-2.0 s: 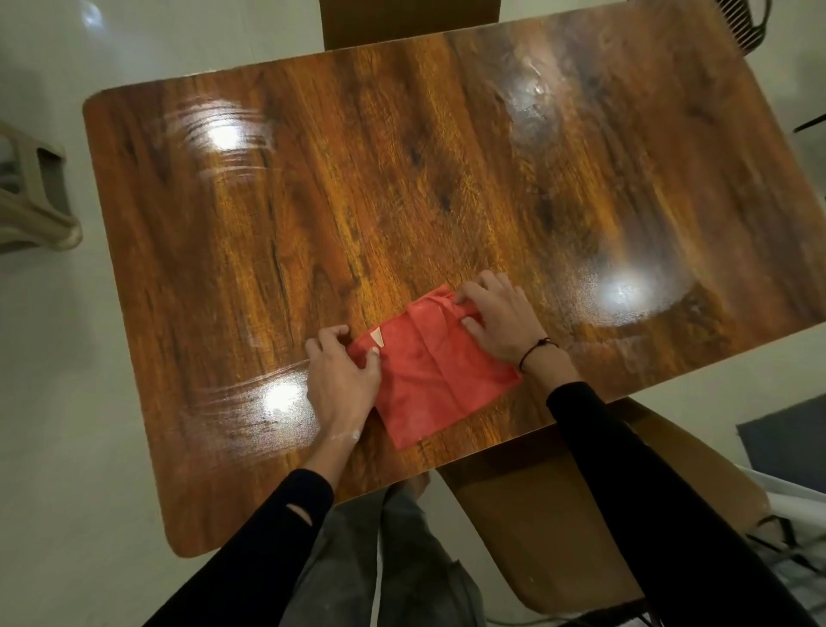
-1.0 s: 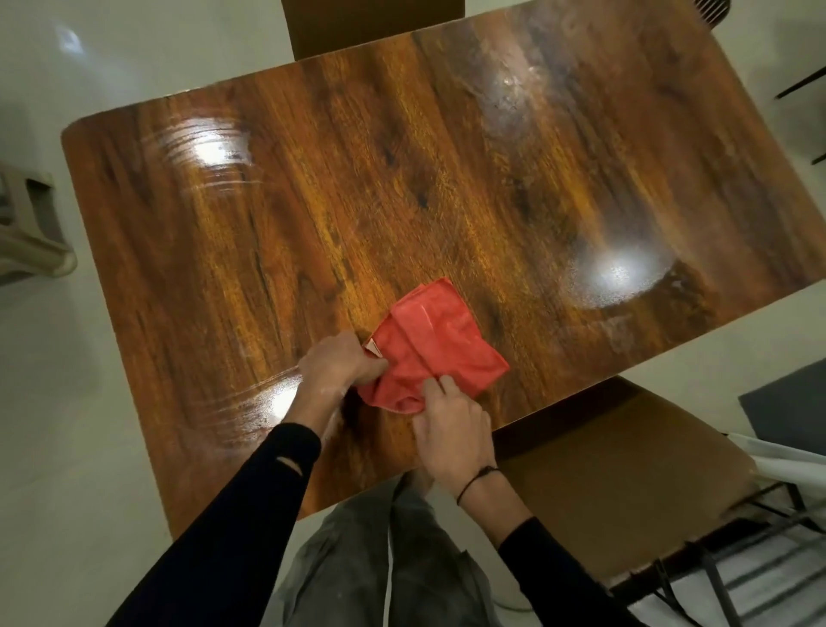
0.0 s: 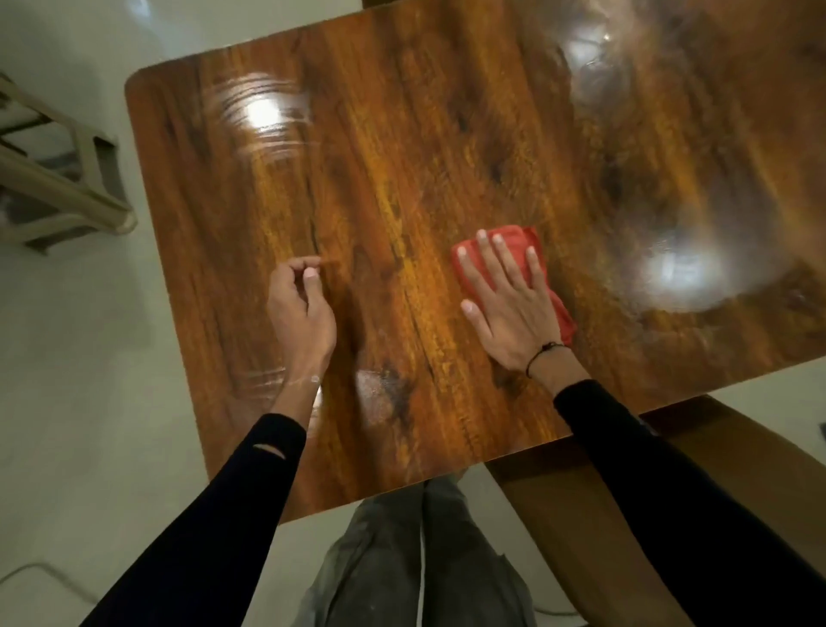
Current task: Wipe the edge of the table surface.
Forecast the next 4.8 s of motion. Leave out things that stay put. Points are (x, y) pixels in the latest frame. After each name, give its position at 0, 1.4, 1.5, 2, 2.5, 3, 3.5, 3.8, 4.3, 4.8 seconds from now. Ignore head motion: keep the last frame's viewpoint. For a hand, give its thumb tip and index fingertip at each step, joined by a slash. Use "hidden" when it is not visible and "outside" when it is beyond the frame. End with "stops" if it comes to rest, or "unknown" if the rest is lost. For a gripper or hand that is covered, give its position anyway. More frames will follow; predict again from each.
red cloth: (514, 282) (667, 327) (621, 334) (718, 279) outside (781, 298) outside outside outside outside
left hand: (306, 272)/(318, 265) (491, 285)/(484, 255) (506, 285)/(501, 259) (629, 284)/(616, 256) (642, 295)/(619, 261) (642, 293)/(618, 260) (772, 239)/(734, 217) (773, 240)/(733, 219) (758, 242)/(719, 218) (748, 250)/(710, 224)
right hand: (463, 296)/(468, 244) (612, 302)/(658, 269) (565, 328)/(592, 282) (674, 307)/(656, 263) (770, 269)/(822, 239) (741, 328)/(722, 284) outside outside outside outside

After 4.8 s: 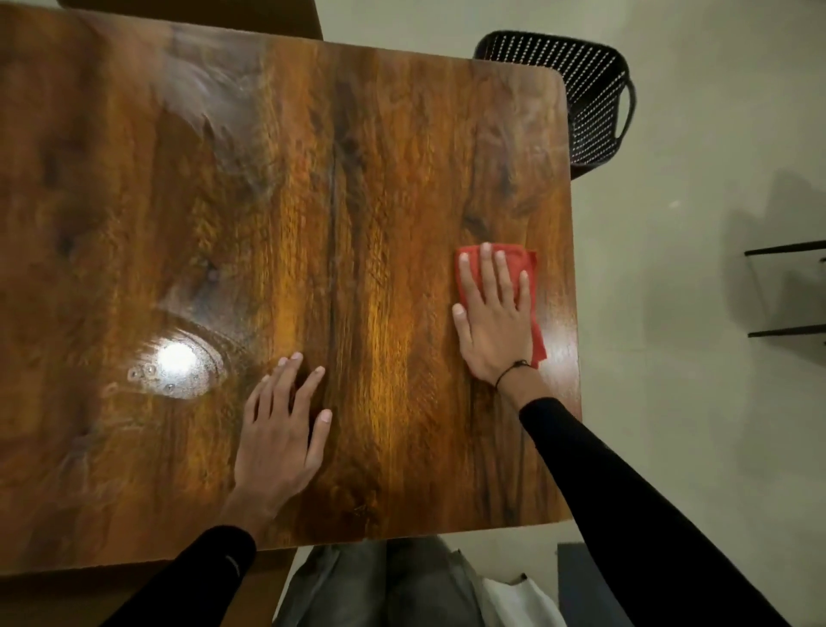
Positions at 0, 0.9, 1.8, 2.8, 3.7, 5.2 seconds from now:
red cloth: (499, 297) (388, 143) (262, 137) (341, 106) (426, 152) (563, 371)
left hand: (321, 407)/(309, 366) (302, 394)/(272, 354) (282, 385)/(211, 365) (283, 388)/(214, 366) (378, 206)/(352, 163) (427, 281)/(407, 245)
right hand: (460, 298)/(471, 251) (345, 159)/(336, 112) (221, 164)/(194, 122) (298, 114)/(286, 70) (399, 176)/(379, 137) (527, 358)/(556, 329)

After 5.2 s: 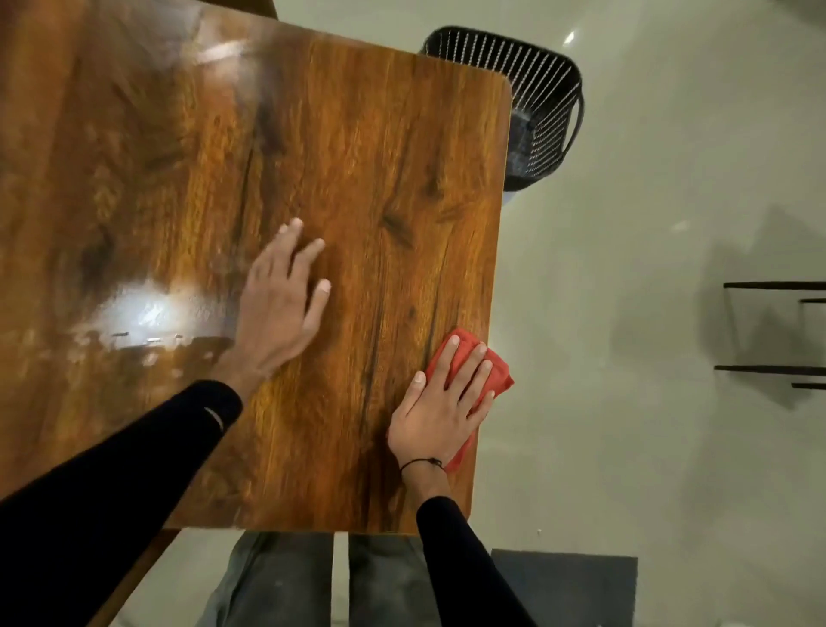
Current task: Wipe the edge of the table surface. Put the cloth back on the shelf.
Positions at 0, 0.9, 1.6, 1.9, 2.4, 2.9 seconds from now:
red cloth: (465, 385) (466, 566) outside outside outside outside
left hand: (325, 277)/(312, 238) (268, 501)/(273, 478) outside outside outside outside
right hand: (430, 368)/(467, 342) (483, 526)/(478, 533) (283, 621)/outside outside outside outside

